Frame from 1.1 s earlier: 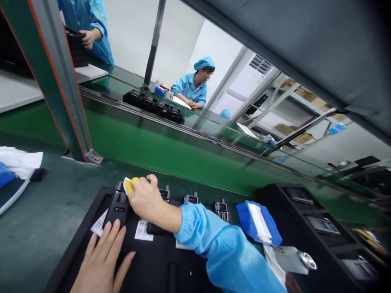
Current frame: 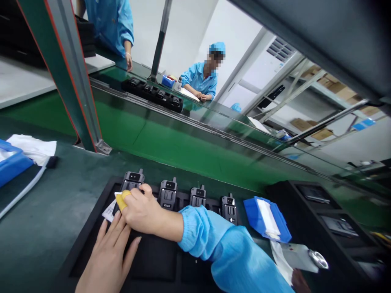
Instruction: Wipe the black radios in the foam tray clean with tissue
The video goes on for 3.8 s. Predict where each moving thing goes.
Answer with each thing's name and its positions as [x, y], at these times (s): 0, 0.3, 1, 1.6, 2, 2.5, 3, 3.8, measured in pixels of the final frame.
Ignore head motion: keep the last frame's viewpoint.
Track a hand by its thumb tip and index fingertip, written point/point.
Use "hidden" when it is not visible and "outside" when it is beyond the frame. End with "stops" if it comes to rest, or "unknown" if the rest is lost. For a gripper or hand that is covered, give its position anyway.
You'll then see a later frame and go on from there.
small white tissue: [118, 197] [130, 199] [122, 195] [127, 175] [120, 189] [121, 180] [144, 170] [125, 172]
left hand: [136, 242]/[134, 220] [137, 241]/[134, 222] [136, 242]/[136, 222] [134, 241]/[135, 224] [135, 242]/[134, 225] [135, 241]/[134, 224] [130, 240]/[135, 225] [131, 241]/[137, 228]
right hand: [123, 209]/[130, 210] [132, 208]/[137, 209] [130, 203]/[131, 202] [135, 181]/[137, 182] [130, 190]/[134, 191] [131, 180]/[133, 181] [144, 176]/[146, 178] [132, 177]/[134, 178]

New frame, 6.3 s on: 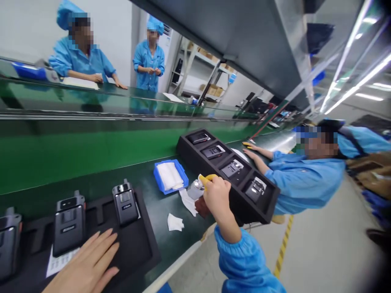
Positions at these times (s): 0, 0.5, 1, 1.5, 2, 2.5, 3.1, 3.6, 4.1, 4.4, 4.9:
small white tissue: [201, 178] [117, 193] [121, 193] [118, 191] [136, 198] [138, 200] [64, 208] [75, 205] [83, 197] [74, 205] [71, 206]
right hand: [205, 185]/[200, 188] [124, 197]/[124, 198] [128, 196]/[128, 197] [124, 195]/[126, 196] [141, 201]/[140, 202] [142, 204]/[140, 205] [70, 213]/[72, 213] [81, 209]/[80, 208] [88, 202]/[88, 200] [82, 209]/[80, 208] [78, 211]/[79, 212]

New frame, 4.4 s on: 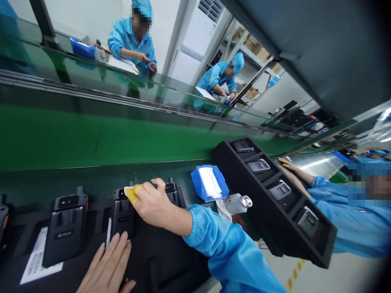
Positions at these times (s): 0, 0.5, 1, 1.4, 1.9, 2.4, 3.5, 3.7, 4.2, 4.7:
small white tissue: [127, 190] [124, 191] [139, 183] [55, 210] [61, 204] [84, 203] outside outside outside outside
left hand: [127, 273]/[133, 245] [125, 273]/[133, 244] [127, 274]/[132, 247] outside/[76, 269] outside/[74, 270] outside/[79, 267] outside outside outside outside
right hand: [134, 197]/[131, 195] [130, 198]/[130, 198] [144, 190]/[145, 191] [72, 212]/[71, 209] [78, 206]/[76, 204] [99, 207]/[98, 206] outside outside outside outside

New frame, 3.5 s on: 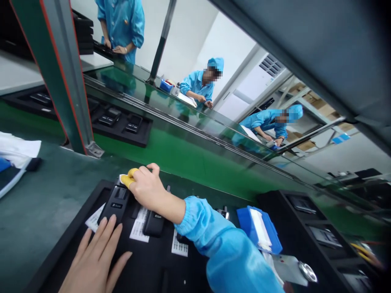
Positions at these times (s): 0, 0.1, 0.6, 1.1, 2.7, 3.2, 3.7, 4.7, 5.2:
small white tissue: [122, 178] [119, 181] [126, 178] [126, 195] [248, 229] [255, 254] [262, 280] stops
black radio: [116, 205] [116, 205] [116, 205] [116, 205] [116, 205] [120, 199] [124, 192] stops
black radio: [224, 214] [224, 214] [224, 214] [224, 214] [224, 214] [224, 214] [220, 223] [224, 215] [219, 216]
right hand: [127, 182]/[126, 182] [124, 185]/[125, 187] [133, 182]/[129, 180] [131, 197]/[129, 195] [256, 239]/[247, 232] [250, 249]/[247, 237] [214, 244]/[234, 226] [235, 227]/[229, 228] [223, 239]/[224, 220]

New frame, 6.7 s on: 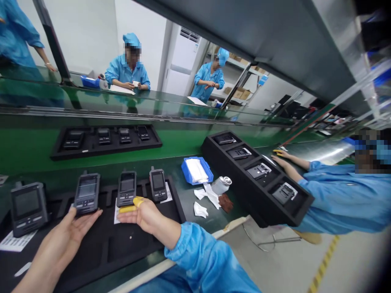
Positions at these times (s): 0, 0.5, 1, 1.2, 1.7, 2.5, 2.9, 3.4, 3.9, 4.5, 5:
small white tissue: [200, 211] [200, 211] [199, 205] [180, 185] [156, 196] [157, 194] [122, 180] [120, 186] [131, 183] [123, 187] [88, 186]
right hand: [134, 197]/[124, 201] [132, 207]/[137, 186] [207, 209]/[201, 209] [188, 190]/[180, 185] [161, 196]/[159, 197] [167, 196]/[156, 195] [128, 186]/[129, 187] [126, 192]/[126, 193] [138, 184]/[135, 187] [130, 190]/[125, 191] [96, 188]/[96, 190]

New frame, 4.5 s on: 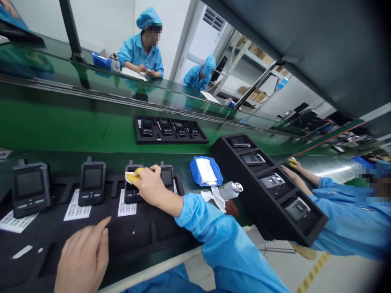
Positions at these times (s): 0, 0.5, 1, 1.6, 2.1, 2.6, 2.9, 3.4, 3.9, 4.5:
small white tissue: [128, 177] [89, 172] [81, 170] [90, 171] [84, 210] [71, 224] [20, 177] [16, 182] [18, 182] [32, 212]
left hand: [104, 235]/[109, 220] [100, 232]/[101, 212] [103, 231]/[101, 215] [102, 231]/[101, 215] [74, 243]/[80, 232] [34, 255]/[40, 237] [60, 247]/[54, 222] [64, 246]/[57, 228] [63, 245]/[56, 228] [26, 256]/[40, 246]
right hand: [135, 181]/[130, 181] [101, 175]/[100, 177] [90, 178]/[93, 179] [99, 174]/[103, 177] [93, 209]/[91, 206] [77, 219]/[81, 218] [39, 179]/[47, 182] [32, 192]/[38, 192] [35, 184]/[45, 185] [46, 209]/[49, 209]

